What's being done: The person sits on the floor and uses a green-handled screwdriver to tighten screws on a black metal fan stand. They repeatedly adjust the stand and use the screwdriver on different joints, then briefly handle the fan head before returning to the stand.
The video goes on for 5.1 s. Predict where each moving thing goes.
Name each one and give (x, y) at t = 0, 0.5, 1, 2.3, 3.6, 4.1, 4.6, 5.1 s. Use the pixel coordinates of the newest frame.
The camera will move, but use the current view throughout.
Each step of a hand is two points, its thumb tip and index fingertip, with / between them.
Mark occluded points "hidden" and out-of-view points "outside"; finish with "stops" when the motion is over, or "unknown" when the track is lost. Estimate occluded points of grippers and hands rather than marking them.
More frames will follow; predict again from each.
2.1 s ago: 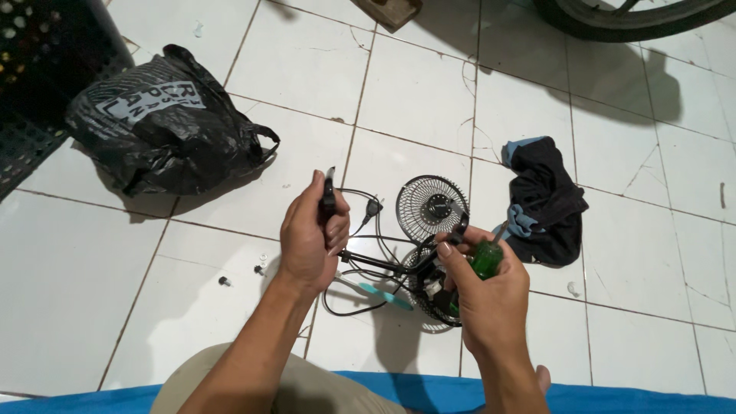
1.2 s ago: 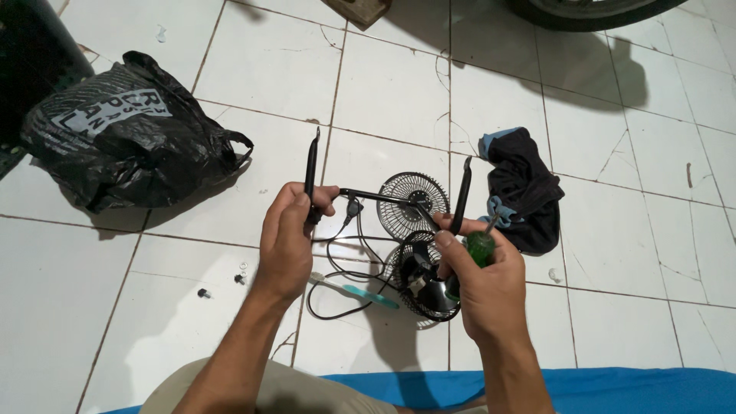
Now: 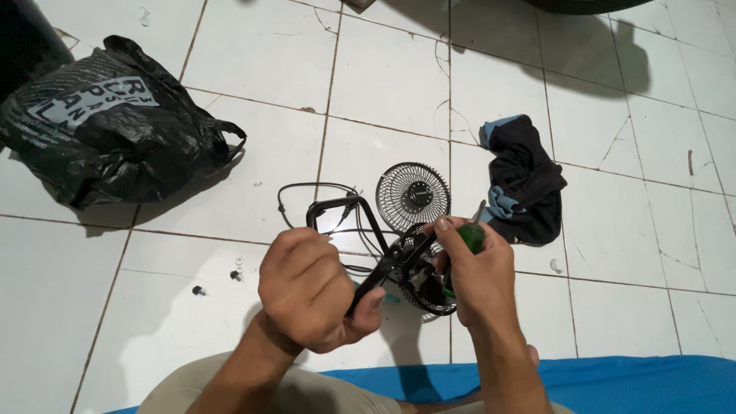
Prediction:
black metal fan stand: (370, 236) (364, 237) (360, 230) (400, 299) (403, 333) (397, 343) (387, 350) (390, 340)
green-handled screwdriver: (468, 241) (467, 242) (485, 255) (417, 252) (445, 259) (443, 260) (436, 253) (431, 254)
left hand: (378, 281)/(336, 292) (356, 267)/(322, 284) (297, 189)/(314, 181) (361, 224)/(357, 220) (382, 243)/(381, 251) (382, 241)/(382, 253) (380, 247)/(379, 256) (381, 260)/(383, 253)
right hand: (441, 223)/(437, 225) (435, 232)/(435, 222) (455, 244)/(453, 227) (412, 266)/(416, 235) (415, 253)/(406, 236) (425, 238)/(423, 244) (405, 242)/(407, 246) (406, 246)/(405, 251)

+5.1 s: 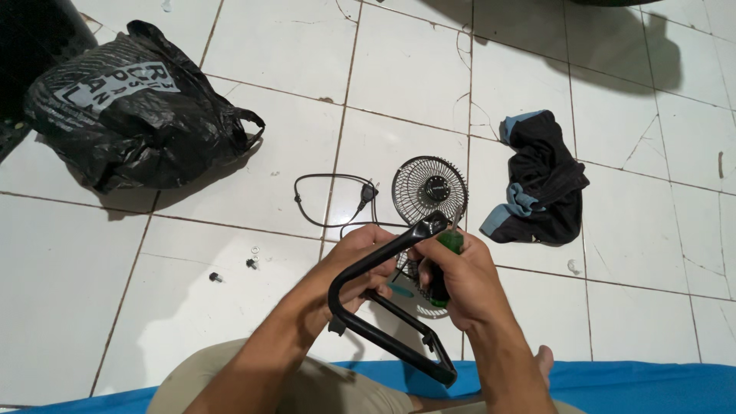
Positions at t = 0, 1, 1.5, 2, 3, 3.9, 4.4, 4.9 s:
black metal fan stand: (403, 334) (342, 206) (258, 208) (238, 234) (274, 258) (157, 201) (121, 227) (202, 231)
green-handled screwdriver: (446, 250) (458, 281) outside outside outside stops
black fan head with blades and cord: (421, 278) (421, 278) (421, 278) (421, 278) (421, 278) (421, 278) (367, 241) (369, 231)
left hand: (395, 254)/(396, 246) (248, 168)/(262, 167) (151, 195)/(147, 178) (165, 223)/(198, 241) (232, 283)/(228, 267) (164, 250)/(157, 251) (132, 272)/(125, 274) (114, 279)/(50, 286)
right hand: (421, 240)/(420, 246) (448, 234)/(460, 206) (326, 349)/(309, 320) (320, 335)/(331, 341) (319, 277)/(328, 259) (394, 267)/(387, 272) (418, 244)/(385, 242) (414, 241)/(396, 233)

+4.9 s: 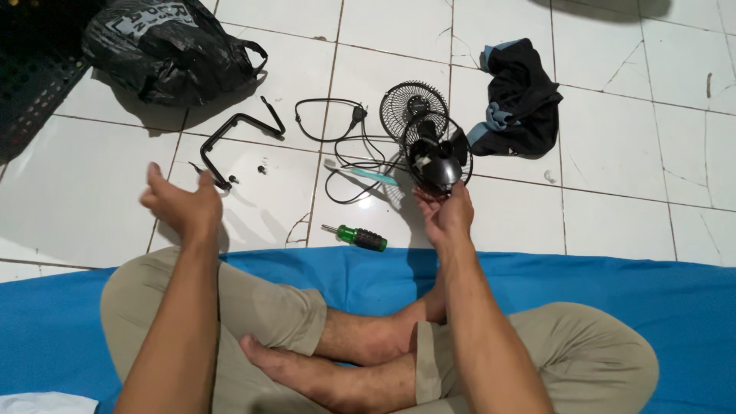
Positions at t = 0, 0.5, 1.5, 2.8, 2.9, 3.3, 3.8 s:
black fan head with blades and cord: (436, 155) (374, 182) (421, 186) (460, 208) (446, 198) (427, 181) (410, 174)
teal and white toothbrush: (362, 173) (362, 173) (362, 173) hidden hidden hidden (465, 239)
left hand: (202, 171)/(149, 164) (312, 200)/(309, 185) (396, 214)/(373, 179) (421, 246)/(409, 198) (412, 238)/(395, 189) (395, 227)/(379, 179) (390, 218)/(366, 174)
right hand: (459, 180)/(442, 174) (405, 209)/(394, 206) (332, 244)/(339, 204) (360, 255)/(363, 250) (375, 264)/(373, 251) (387, 255)/(385, 246) (454, 236)/(465, 229)

